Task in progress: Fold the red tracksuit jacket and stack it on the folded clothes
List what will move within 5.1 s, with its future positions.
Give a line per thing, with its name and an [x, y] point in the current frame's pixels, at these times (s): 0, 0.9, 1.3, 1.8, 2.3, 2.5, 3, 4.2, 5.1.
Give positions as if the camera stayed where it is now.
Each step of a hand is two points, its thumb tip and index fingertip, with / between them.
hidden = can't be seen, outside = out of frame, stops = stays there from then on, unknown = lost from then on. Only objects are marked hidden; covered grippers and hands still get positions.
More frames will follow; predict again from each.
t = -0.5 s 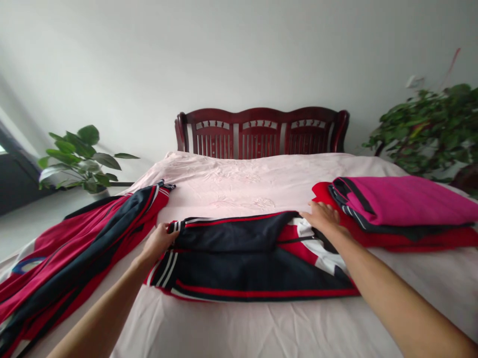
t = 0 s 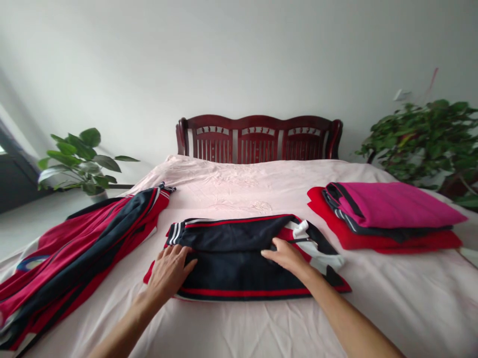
left hand: [195, 258]/[192, 253] [201, 258]/[201, 242] [194, 256]/[198, 243] [188, 252]/[188, 243] [179, 248]/[178, 243] [176, 250]/[176, 244] [174, 228]/[170, 223] [179, 225]/[177, 222] [200, 238]/[200, 226]
right hand: [265, 252]/[269, 250] [263, 254]/[259, 237] [278, 254]/[273, 244] [304, 259]/[306, 261] [302, 250]/[299, 249] [271, 261]/[264, 244] [281, 233]/[266, 228] [264, 228]/[261, 226] [260, 229]/[261, 217]

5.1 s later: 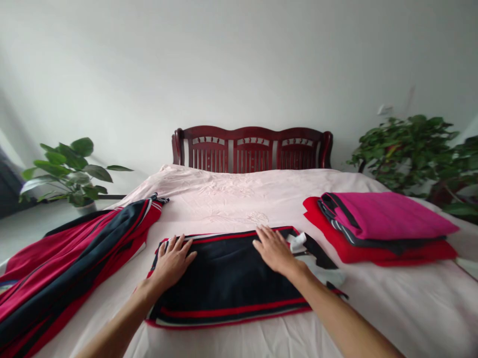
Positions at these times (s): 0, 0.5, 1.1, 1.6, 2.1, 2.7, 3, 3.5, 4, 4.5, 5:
red and navy tracksuit jacket: [239, 274] [231, 274] [245, 274] [246, 274] [245, 274] [247, 274] [245, 272] [238, 274] [222, 283] [218, 290] [248, 294]
left hand: [192, 255]/[193, 241] [193, 263]/[193, 247] [146, 269]/[149, 261] [146, 288]/[147, 290] [146, 277]/[144, 281] [156, 279]/[148, 289] [154, 278]/[148, 278] [171, 267]/[162, 273] [142, 287]/[142, 277] [144, 279]/[144, 267] [229, 268]/[230, 253]
right hand: [256, 243]/[257, 229] [266, 256]/[268, 242] [266, 292]/[263, 270] [267, 290]/[264, 270] [267, 289]/[265, 270] [268, 289]/[264, 270] [268, 290]/[263, 271] [269, 292]/[264, 272] [265, 301]/[257, 275] [225, 284]/[217, 268] [236, 258]/[227, 247]

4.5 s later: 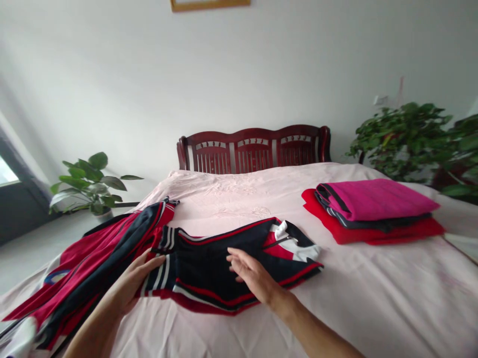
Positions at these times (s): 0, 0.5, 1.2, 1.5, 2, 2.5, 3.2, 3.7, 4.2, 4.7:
red and navy tracksuit jacket: [228, 265] [251, 265] [254, 261] [254, 262] [258, 259] [257, 263] [226, 268] [253, 264] [257, 262] [256, 267]
left hand: [171, 257]/[169, 250] [235, 246]/[236, 238] [235, 296]/[247, 268] [234, 296]/[247, 269] [246, 302]/[258, 279] [225, 261]/[218, 253] [200, 250]/[199, 241] [262, 257]/[261, 241] [283, 297]/[281, 266] [244, 274]/[238, 254]
right hand: [233, 258]/[226, 249] [240, 240]/[234, 233] [249, 235]/[256, 248] [246, 240]/[250, 242] [262, 241]/[262, 235] [247, 255]/[245, 236] [219, 250]/[218, 241] [269, 230]/[247, 244] [268, 237]/[265, 227] [260, 247]/[260, 235]

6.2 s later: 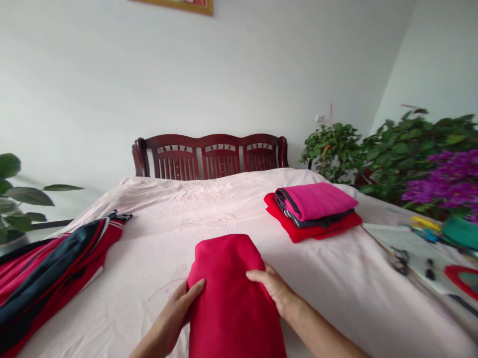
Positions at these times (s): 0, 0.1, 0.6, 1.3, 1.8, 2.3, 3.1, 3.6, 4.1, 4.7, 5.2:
red and navy tracksuit jacket: [233, 298] [249, 288] hidden hidden [313, 194] stops
left hand: [205, 279]/[207, 277] [200, 278]/[197, 269] [196, 288]/[199, 272] [196, 287]/[198, 272] [196, 289]/[203, 274] [195, 289]/[205, 278] [137, 313]/[138, 292] [131, 315]/[132, 296] stops
right hand: [247, 273]/[240, 260] [258, 260]/[253, 249] unknown

